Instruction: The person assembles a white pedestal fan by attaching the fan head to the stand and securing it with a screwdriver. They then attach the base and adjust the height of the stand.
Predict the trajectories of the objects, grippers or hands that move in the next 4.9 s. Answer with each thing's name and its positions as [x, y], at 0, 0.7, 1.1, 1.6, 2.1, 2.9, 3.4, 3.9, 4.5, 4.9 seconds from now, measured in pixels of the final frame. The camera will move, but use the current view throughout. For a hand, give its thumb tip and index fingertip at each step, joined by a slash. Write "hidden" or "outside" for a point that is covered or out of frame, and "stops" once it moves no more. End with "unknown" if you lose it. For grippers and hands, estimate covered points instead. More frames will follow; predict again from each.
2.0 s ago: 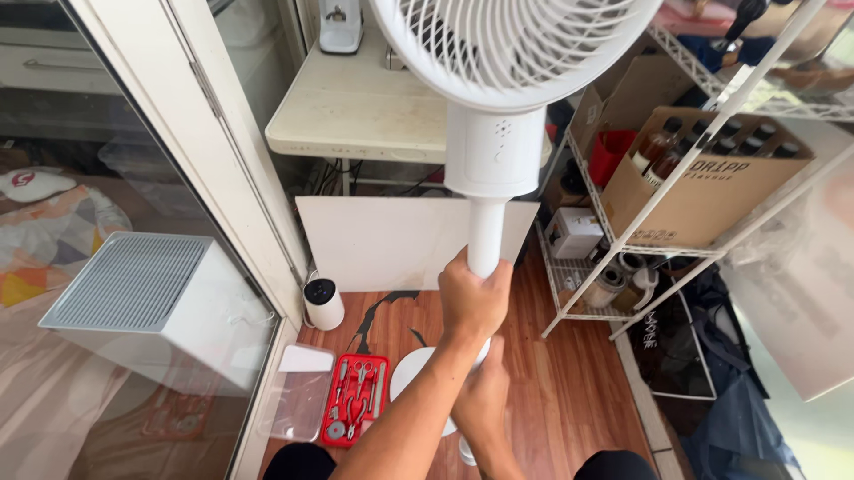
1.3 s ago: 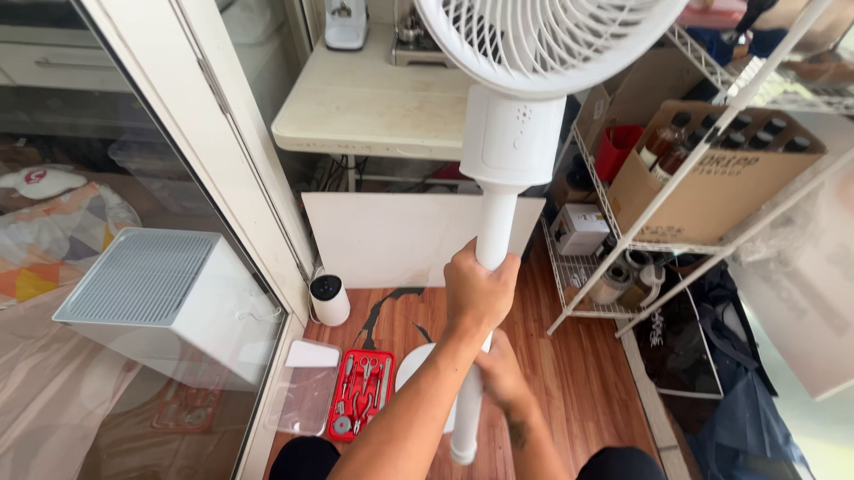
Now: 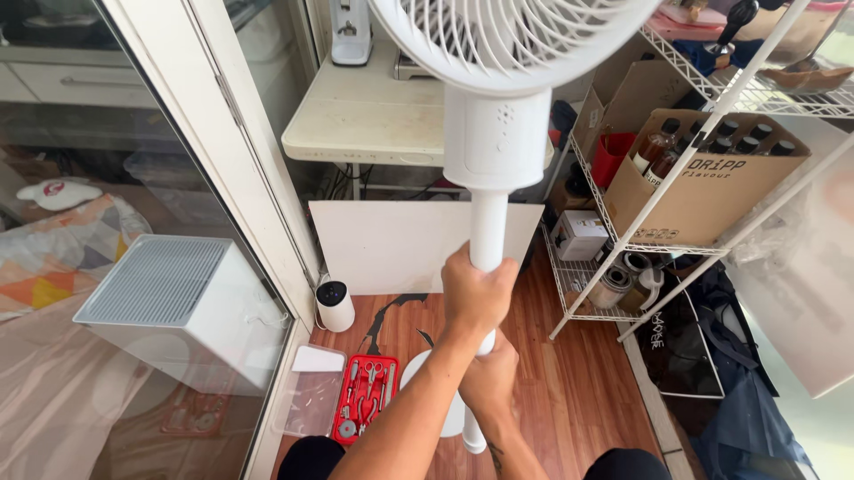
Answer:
white pedestal fan: [498, 123] [517, 132] [526, 140] [556, 175] [535, 246] [498, 311] [490, 317] [485, 310] [477, 299] [479, 295]
left hand: [505, 259]/[496, 270] [515, 283]/[503, 294] [516, 287]/[501, 298] [494, 321]/[490, 321] [495, 351]/[493, 337] [467, 358]/[458, 316] [474, 361]/[454, 307] [469, 361]/[458, 317] [466, 355]/[453, 315] [457, 339]/[443, 313]
right hand: [444, 336]/[459, 330] [458, 358]/[463, 360] [451, 361]/[455, 362] [549, 267]/[571, 202] [493, 317]/[494, 296] [460, 342]/[464, 323] [472, 336]/[477, 316] [477, 355]/[479, 332] [461, 348]/[474, 346] [460, 350]/[472, 335]

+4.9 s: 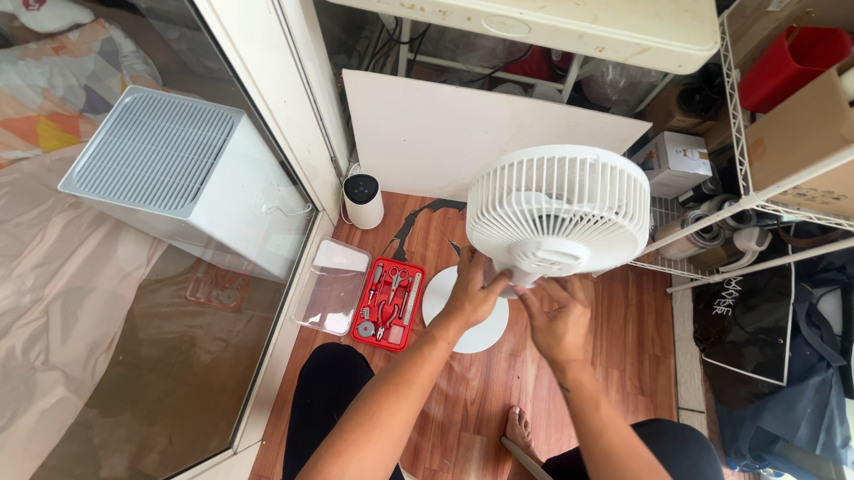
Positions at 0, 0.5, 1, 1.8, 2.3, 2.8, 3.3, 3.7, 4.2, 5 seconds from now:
white pedestal fan: [550, 227] [544, 225] [540, 220] [562, 242] [561, 263] [568, 275] [558, 260] [547, 270] [560, 276] [553, 251]
left hand: [510, 274]/[497, 239] [500, 263]/[484, 244] [537, 286]/[510, 263] [520, 281]/[518, 258] [505, 274]/[521, 256] [523, 263]/[536, 221] [539, 297]/[545, 207] [496, 266]/[548, 192] [570, 236]/[550, 184] [582, 270]/[563, 176]
right hand: [516, 291]/[532, 274] [515, 296]/[528, 281] [520, 293]/[523, 267] [502, 301]/[511, 271] [497, 299]/[516, 266] [508, 296]/[542, 265] [512, 298]/[522, 258] [500, 303]/[512, 269] [519, 299]/[534, 258] [509, 293]/[560, 254]

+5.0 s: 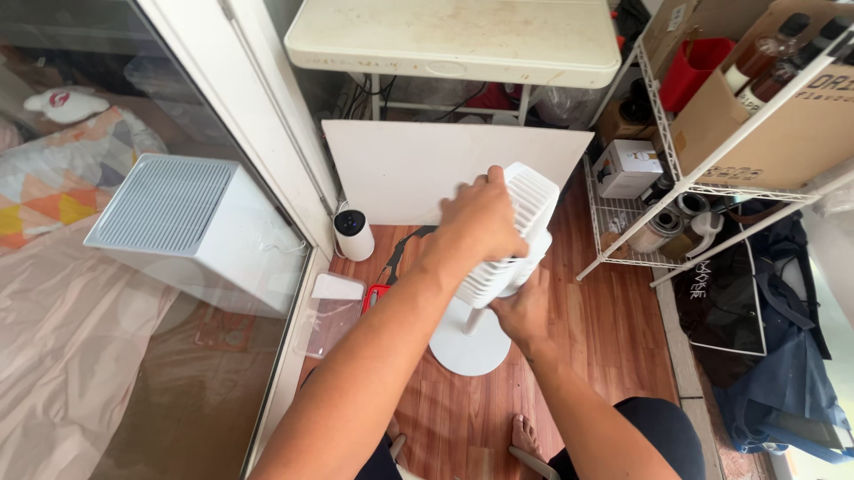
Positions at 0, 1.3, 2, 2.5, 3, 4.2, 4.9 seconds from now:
white pedestal fan: [504, 247] [528, 252] [521, 256] [515, 259] [514, 259] [521, 234] [520, 229]
left hand: [522, 257]/[498, 181] [585, 284]/[549, 189] [502, 276]/[556, 215] [484, 261]/[537, 208] [495, 261]/[520, 190] [468, 171]/[476, 166] [458, 185]/[462, 174]
right hand: [477, 292]/[517, 251] [503, 299]/[527, 256] [503, 313]/[519, 287] [504, 330]/[514, 288] [500, 337]/[510, 291] [492, 309]/[501, 283] [487, 303]/[499, 279]

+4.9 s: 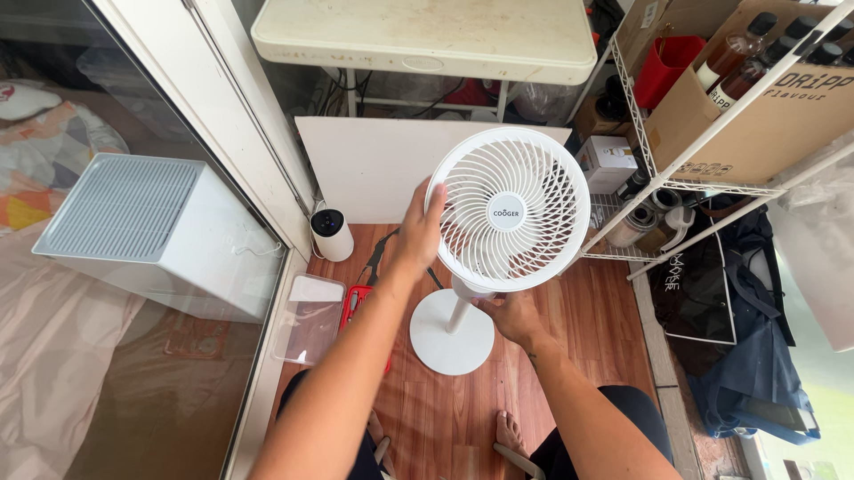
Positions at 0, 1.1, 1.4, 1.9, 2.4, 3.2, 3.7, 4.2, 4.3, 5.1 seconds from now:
left hand: [438, 185]/[443, 173] [433, 211]/[442, 207] stops
right hand: [472, 301]/[482, 277] [479, 299]/[497, 267] stops

